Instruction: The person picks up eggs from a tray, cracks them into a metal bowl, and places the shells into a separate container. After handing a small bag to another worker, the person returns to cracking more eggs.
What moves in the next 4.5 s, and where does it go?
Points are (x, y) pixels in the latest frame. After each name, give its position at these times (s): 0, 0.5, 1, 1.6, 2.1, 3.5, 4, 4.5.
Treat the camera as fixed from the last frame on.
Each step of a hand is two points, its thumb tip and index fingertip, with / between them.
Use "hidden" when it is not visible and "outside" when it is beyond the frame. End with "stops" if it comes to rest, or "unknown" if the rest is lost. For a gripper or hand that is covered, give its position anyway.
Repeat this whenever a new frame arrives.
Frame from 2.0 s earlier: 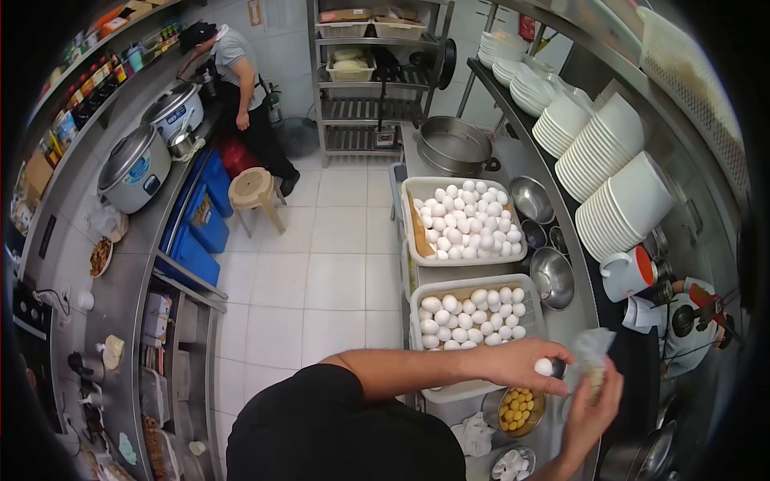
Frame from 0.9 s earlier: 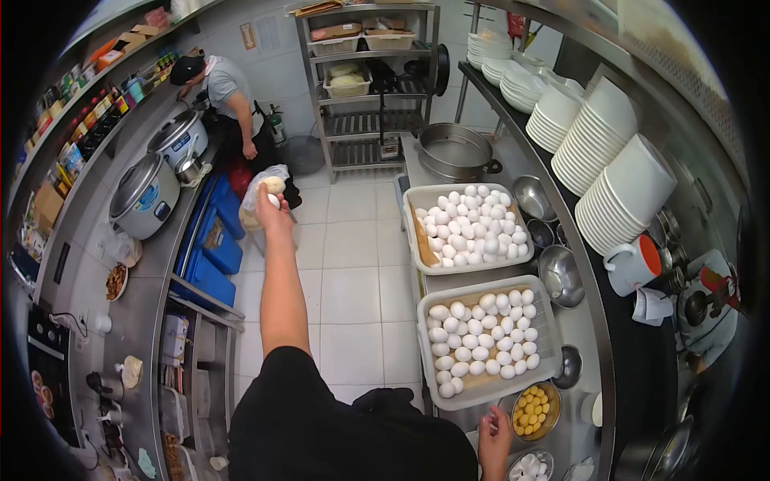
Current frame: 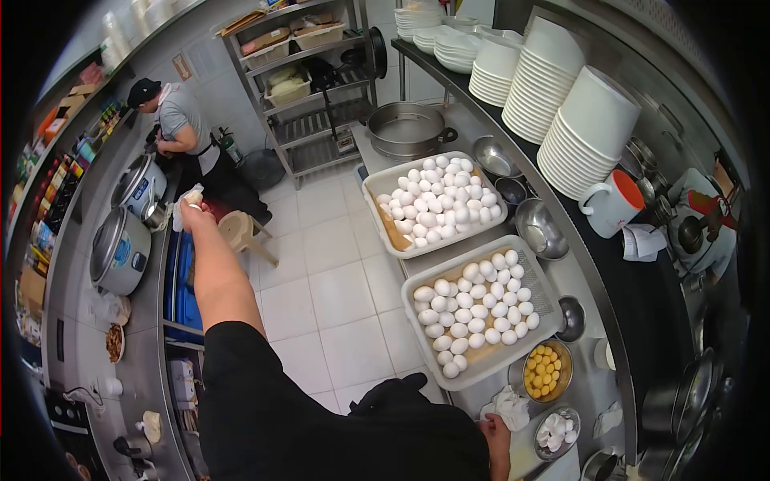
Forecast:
small clear plastic bag of food: (188, 204) (194, 199) (193, 198) (188, 191) (191, 184) (188, 153) (200, 164) (208, 170)
white egg: (195, 208) hidden hidden hidden (199, 188) (197, 156) (208, 169) (217, 173)
left hand: (182, 195)/(189, 198) (188, 192)/(195, 197) (186, 188)/(192, 194) (185, 182)/(192, 186) (187, 177)/(195, 180) (187, 143)/(192, 148) (196, 156)/(201, 162) (206, 156)/(212, 161)

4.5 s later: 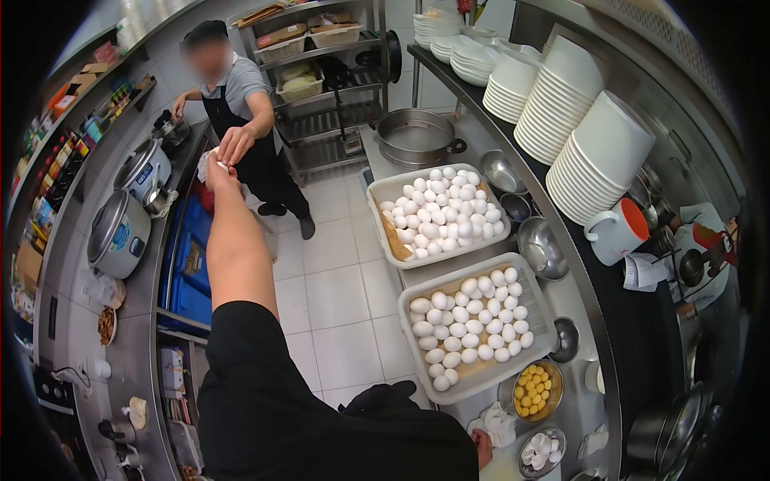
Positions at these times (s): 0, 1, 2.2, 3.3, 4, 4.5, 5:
white egg: (221, 166) (417, 296) (504, 359) (540, 390) (540, 395) (540, 392) (555, 430)
white egg: hidden (490, 346) (536, 368) (565, 406) (543, 411) (542, 408) (551, 443)
left hand: (212, 148)/(217, 153) (434, 298)/(431, 295) (503, 372)/(511, 351) (535, 402)/(548, 387) (532, 403)/(546, 391) (534, 396)/(545, 386) (546, 428)/(566, 427)
right hand: (474, 435)/(477, 431) (485, 342)/(492, 329) (533, 370)/(541, 357) (562, 404)/(573, 398) (540, 402)/(545, 393) (539, 401)/(548, 391) (551, 439)/(565, 429)

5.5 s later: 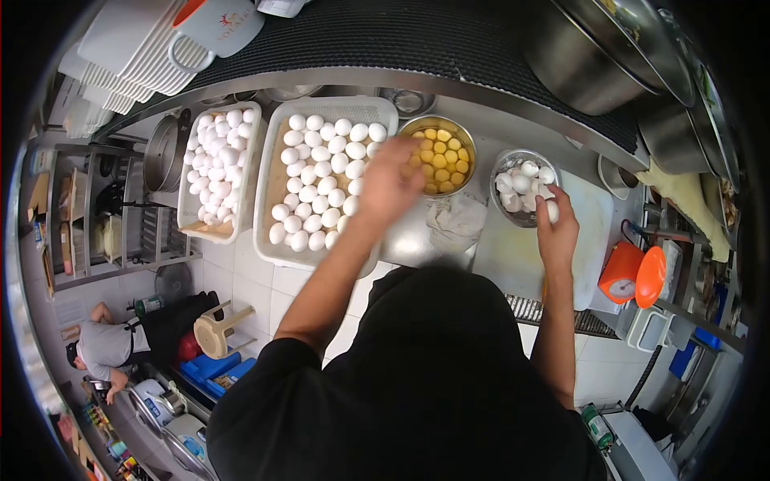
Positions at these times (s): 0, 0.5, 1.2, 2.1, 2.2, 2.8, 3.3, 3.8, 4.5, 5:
white egg: (551, 210) (454, 197) (411, 162) (449, 172) (446, 173) (451, 178) (464, 175) (545, 187) (494, 203) (472, 158)
white egg: hidden (315, 160) (400, 163) (426, 165) (425, 165) (430, 168) (434, 161) (527, 200) hidden hidden
white egg: hidden hidden hidden hidden hidden hidden hidden hidden (289, 142) (406, 164)
left hand: (419, 168)/(422, 142) (330, 170)/(316, 161) (410, 176)/(405, 148) (427, 173)/(424, 154) (426, 173)/(422, 156) (429, 175)/(425, 159) (416, 171)/(423, 149) (514, 213)/(527, 196) (295, 165)/(290, 149) (412, 179)/(399, 154)
right hand: (539, 201)/(550, 186) (448, 203)/(452, 182) (408, 175)/(419, 142) (429, 172)/(433, 156) (428, 171)/(432, 157) (434, 175)/(439, 160) (457, 176)/(456, 151) (543, 184)/(547, 161) (488, 210)/(497, 187) (453, 172)/(479, 135)

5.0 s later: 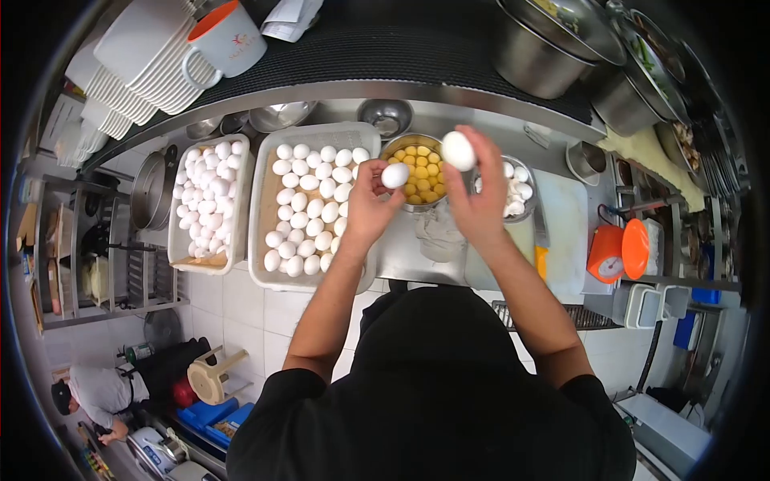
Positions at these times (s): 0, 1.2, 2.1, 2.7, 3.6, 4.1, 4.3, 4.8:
white egg: (457, 150) (445, 177) (521, 216) (517, 203) (453, 148) (441, 167) (434, 175) (430, 175)
white egg: (395, 176) (418, 175) (502, 172) hidden hidden hidden hidden hidden
white egg: (282, 167) (282, 167) (282, 167) (282, 162) (408, 171) (410, 173) (412, 179) (407, 180)
left hand: (401, 189)/(387, 166) (415, 186)/(412, 169) (498, 180)/(501, 156) (283, 172)/(280, 155) (416, 182)/(406, 159) (422, 184)/(413, 159) (430, 188)/(427, 165) (431, 186)/(422, 173)
right hand: (443, 166)/(461, 130) (431, 181)/(429, 165) (516, 214)/(524, 192) (508, 199)/(519, 180) (438, 164)/(455, 128) (442, 164)/(438, 156) (439, 168)/(428, 167) (434, 183)/(429, 167)

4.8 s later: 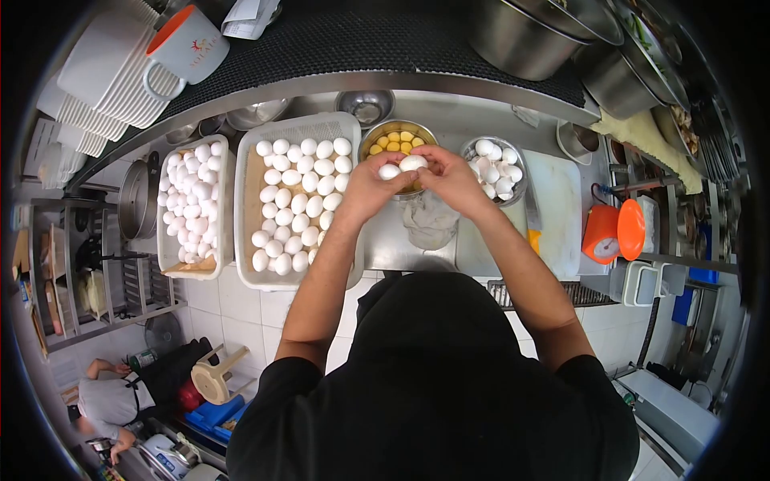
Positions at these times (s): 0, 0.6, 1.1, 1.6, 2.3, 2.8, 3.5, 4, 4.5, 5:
white egg: (413, 164) (409, 165) (456, 159) (487, 164) hidden hidden hidden hidden hidden hidden
white egg: (389, 171) (389, 175) (411, 177) (346, 208) (274, 246) (283, 239) (392, 159) (391, 163) (394, 161) (433, 160)
white egg: hidden hidden hidden hidden (266, 154) (276, 152) (416, 143) (417, 163) (417, 168) (469, 154)
left hand: (414, 175)/(405, 162) (410, 175)/(402, 159) (419, 181)/(421, 157) (477, 196)/(484, 171) (291, 243)/(277, 234) (302, 242)/(288, 226) (400, 173)/(393, 148) (396, 178)/(396, 150) (396, 173)/(392, 153) (429, 175)/(432, 153)
right hand: (417, 172)/(412, 155) (413, 174)/(409, 155) (463, 171)/(455, 146) (514, 166)/(518, 143) (269, 162)/(261, 150) (275, 163)/(275, 143) (413, 156)/(420, 135) (399, 168)/(399, 158) (402, 171)/(401, 154) (464, 157)/(459, 134)

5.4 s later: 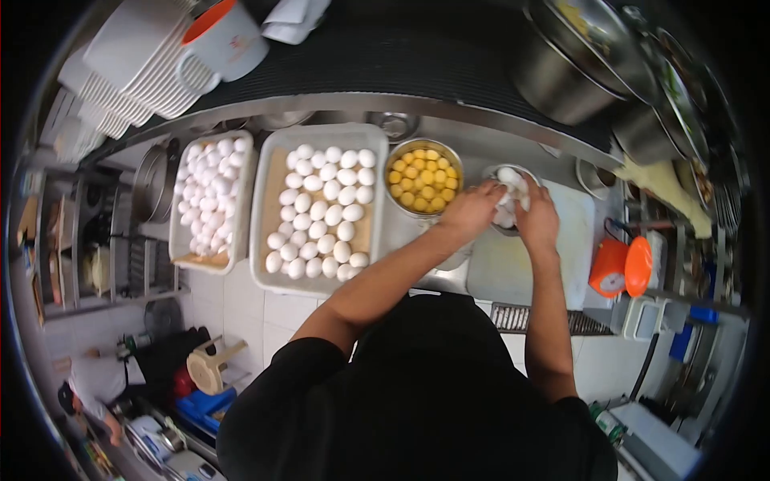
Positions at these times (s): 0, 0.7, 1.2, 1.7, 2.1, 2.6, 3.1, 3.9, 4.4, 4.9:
white egg: (525, 202) (519, 208) (484, 173) (425, 173) (446, 182) (445, 187) (474, 193) (544, 234) (501, 211) (461, 207)
white egg: (304, 152) (306, 149) (311, 148) (413, 183) (421, 184) (421, 183) (446, 184) (503, 198) hidden hidden
white egg: hidden hidden (350, 159) (350, 159) (350, 159) (350, 159) (350, 159) (350, 159) (332, 153) (334, 156)
left hand: (491, 212)/(500, 186) (314, 157)/(304, 139) (303, 149)/(305, 140) (422, 191)/(415, 168) (423, 197)/(424, 170) (421, 192)/(418, 175) (425, 194)/(433, 174) (489, 222)/(499, 200) (336, 163)/(327, 148) (343, 162)/(325, 143)
right hand: (520, 203)/(528, 174) (510, 213)/(516, 195) (476, 179)/(485, 164) (421, 183)/(430, 158) (431, 184)/(432, 174) (429, 190)/(432, 174) (467, 195)/(467, 175) (533, 224)/(548, 213) (493, 215)/(500, 199) (455, 213)/(462, 193)

